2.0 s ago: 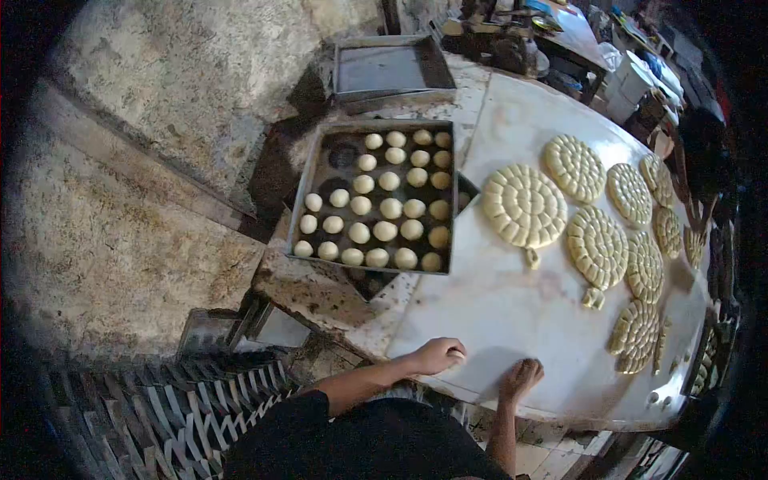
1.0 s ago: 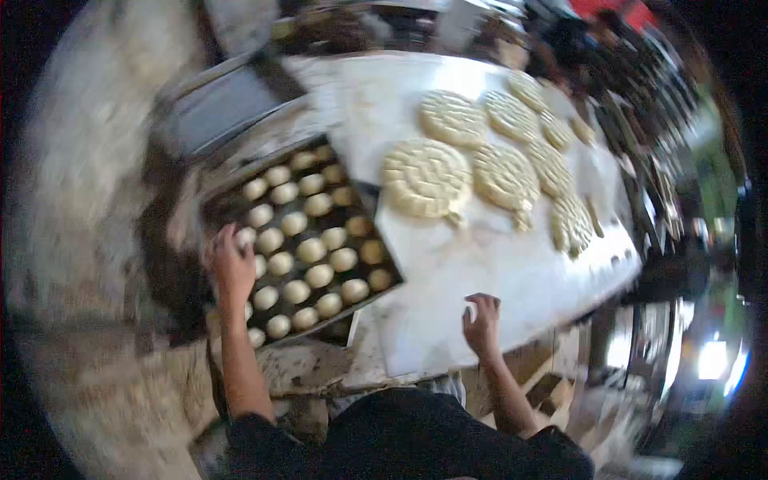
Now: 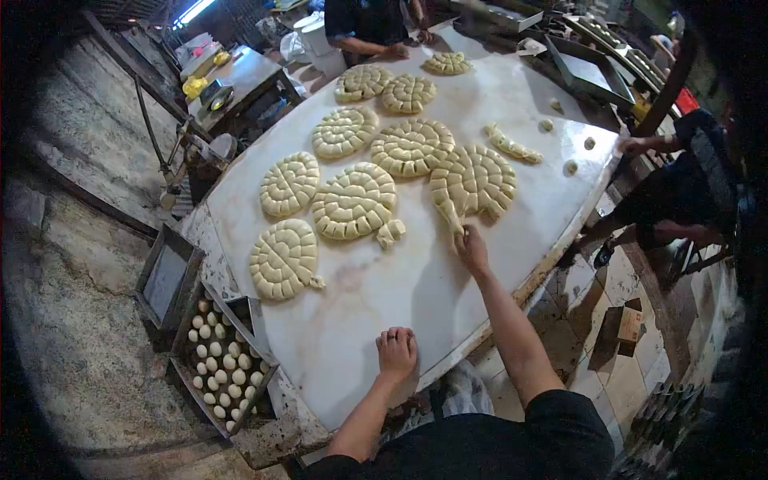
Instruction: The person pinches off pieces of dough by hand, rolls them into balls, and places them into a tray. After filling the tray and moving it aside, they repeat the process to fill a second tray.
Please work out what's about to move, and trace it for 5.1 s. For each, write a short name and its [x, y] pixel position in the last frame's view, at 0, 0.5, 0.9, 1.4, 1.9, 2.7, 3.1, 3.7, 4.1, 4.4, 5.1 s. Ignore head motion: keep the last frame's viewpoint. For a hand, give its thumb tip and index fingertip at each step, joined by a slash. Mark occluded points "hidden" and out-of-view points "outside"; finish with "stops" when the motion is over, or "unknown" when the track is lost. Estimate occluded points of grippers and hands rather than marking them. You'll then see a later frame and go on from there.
round dough ball: hidden hidden hidden [353, 365] [345, 358] [365, 347] [352, 344] [352, 344] [352, 344] [352, 344] [339, 338]
round dough ball: [456, 228] [365, 439] [349, 448] [450, 339] [442, 313] [425, 320] [409, 330] [387, 393] [365, 446] [444, 335] [439, 292]
small dough scrap: [317, 282] [317, 282] [317, 282] [317, 282] [317, 282] [317, 282] [330, 289] [301, 434] [337, 360] [334, 268] [334, 268]
left hand: [414, 338]/[410, 331] [356, 432]/[358, 419] [344, 437]/[351, 434] [369, 367]/[361, 363] [349, 348]/[343, 349] [360, 338]/[355, 333] [322, 290]/[322, 290] [291, 435]/[298, 437] [314, 373]/[331, 370] [347, 304]/[329, 281] [347, 323]/[343, 323]
right hand: [456, 233]/[463, 226] [364, 450]/[357, 430] [354, 459]/[346, 441] [445, 338]/[442, 331] [434, 316]/[430, 312] [421, 327]/[410, 318] [405, 328]/[405, 319] [292, 451]/[286, 440] [358, 443]/[356, 437] [441, 328]/[442, 320] [432, 295]/[429, 289]

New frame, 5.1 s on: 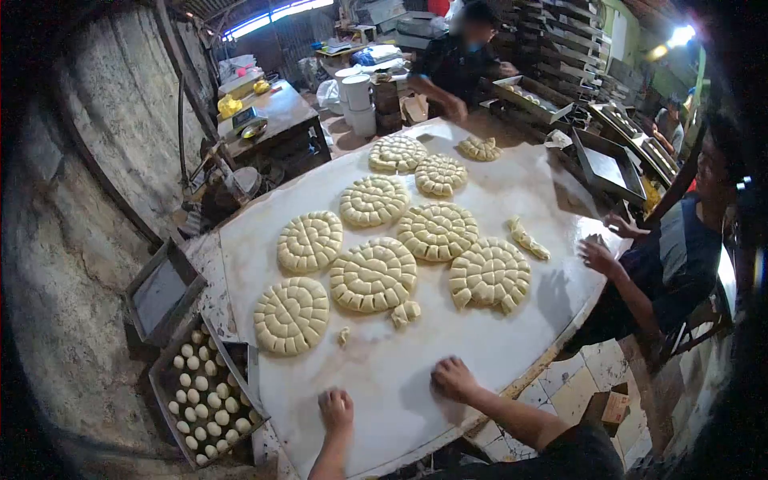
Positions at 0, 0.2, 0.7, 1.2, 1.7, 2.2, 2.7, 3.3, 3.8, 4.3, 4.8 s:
round dough ball: [336, 403] [367, 414] [353, 425] [232, 467] [160, 387] [167, 391] stops
round dough ball: [444, 376] [418, 399] [446, 394] [219, 412] hidden hidden hidden hidden hidden hidden hidden
round dough ball: hidden hidden hidden hidden hidden hidden [455, 275] [389, 459] outside [332, 414] [355, 405]
round dough ball: hidden hidden hidden hidden hidden hidden hidden [403, 464] outside [437, 399] [424, 380]
left hand: [347, 390]/[343, 391] [375, 404]/[371, 404] [362, 422]/[358, 420] [227, 472]/[230, 458] [161, 392]/[159, 386] [261, 420]/[252, 407] [465, 271]/[449, 272] [386, 455]/[392, 451] outside [350, 410]/[342, 411] [368, 392]/[365, 393]
right hand: [436, 377]/[434, 371] [408, 403]/[406, 397] [432, 395]/[434, 389] [213, 409]/[217, 397] [197, 369]/[187, 361] [469, 435]/[471, 431] [479, 375]/[492, 355] [416, 453]/[419, 438] outside [428, 402]/[427, 389] [416, 382]/[413, 377]

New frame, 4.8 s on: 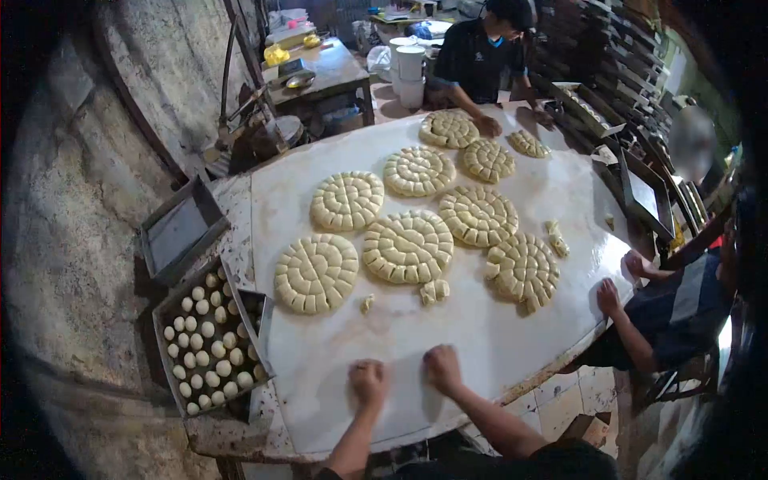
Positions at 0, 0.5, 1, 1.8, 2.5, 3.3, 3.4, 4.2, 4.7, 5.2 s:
metal tray of dough balls: [210, 340] [210, 340] [210, 340] [210, 340] [241, 360] [399, 372] [400, 375] [452, 355] [452, 355] [366, 374]
metal tray of dough balls: [254, 306] [254, 306] [254, 306] [254, 306] [254, 306] [217, 351] [218, 348] [223, 351] [365, 409] [361, 379]
round dough ball: [367, 377] [368, 394] [344, 398] [154, 319] hidden hidden hidden hidden hidden hidden
round dough ball: [439, 362] [444, 390] [446, 392] [165, 342] [225, 363] hidden hidden hidden hidden hidden
left hand: [383, 366]/[379, 366] [377, 380]/[373, 380] [357, 399]/[355, 393] [158, 322]/[152, 312] [184, 402]/[180, 396] [257, 429]/[258, 422] [238, 419]/[242, 413] [180, 392]/[191, 389] [315, 476]/[322, 468] [358, 464]/[351, 460]
right hand: [430, 363]/[429, 358] [433, 392]/[431, 383] [433, 389]/[436, 385] [170, 353]/[161, 340] [271, 396]/[289, 398] [420, 458]/[432, 454] [408, 464]/[428, 459] [227, 417]/[236, 396] [443, 472]/[445, 450] [440, 397]/[441, 398]

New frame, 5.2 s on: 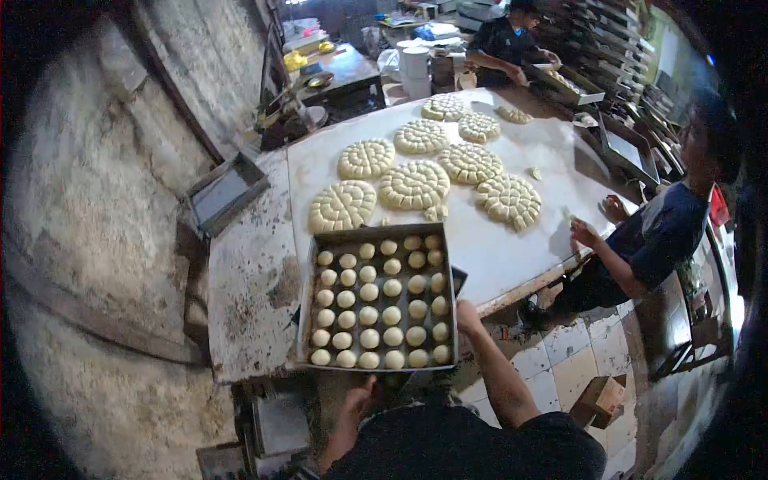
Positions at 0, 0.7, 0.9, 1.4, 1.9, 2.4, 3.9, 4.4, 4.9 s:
metal tray of dough balls: [384, 310] [352, 307] [340, 309] [334, 302] stops
metal tray of dough balls: [379, 300] [332, 294] [336, 287] [376, 186] [363, 210] [322, 282] [375, 192] [352, 241] [336, 267]
left hand: [374, 380]/[368, 383] [266, 341]/[265, 348] [274, 346]/[258, 358] [416, 262]/[397, 271] [420, 261]/[400, 268] [418, 266]/[404, 265] [389, 266]/[383, 267] [399, 262]/[393, 258] [403, 264]/[393, 259]
right hand: [446, 298]/[448, 306] [508, 210]/[509, 205] [535, 169]/[528, 175] [503, 141]/[499, 143] [434, 264]/[429, 264] [464, 271]/[462, 266] [538, 155]/[540, 153] [512, 218]/[509, 215] [539, 210]/[535, 208]

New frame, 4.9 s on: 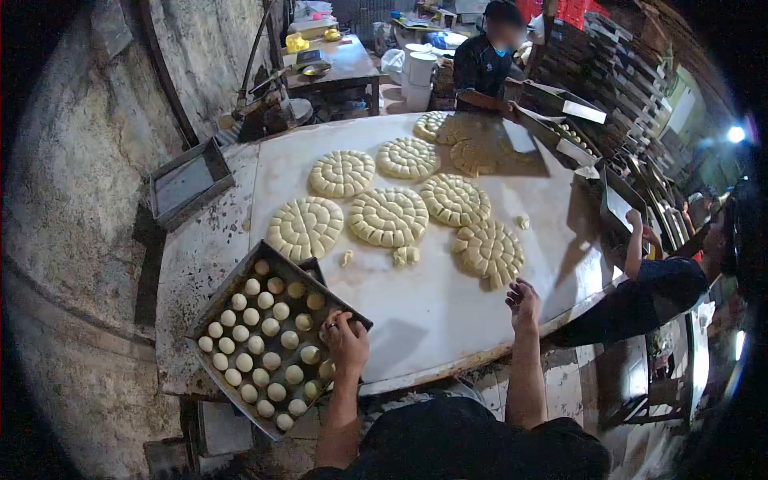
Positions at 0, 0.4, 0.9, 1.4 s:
metal tray of dough balls: [275, 342] [287, 326] [276, 330] [268, 347]
metal tray of dough balls: [563, 111] [563, 111] [506, 163] [356, 268]
left hand: [358, 320]/[348, 313] [347, 318]/[339, 316] [295, 362]/[278, 362] [268, 402]/[269, 403]
right hand: [522, 280]/[517, 275] [580, 210]/[557, 205] [520, 222]/[512, 220] [419, 374]/[424, 377]

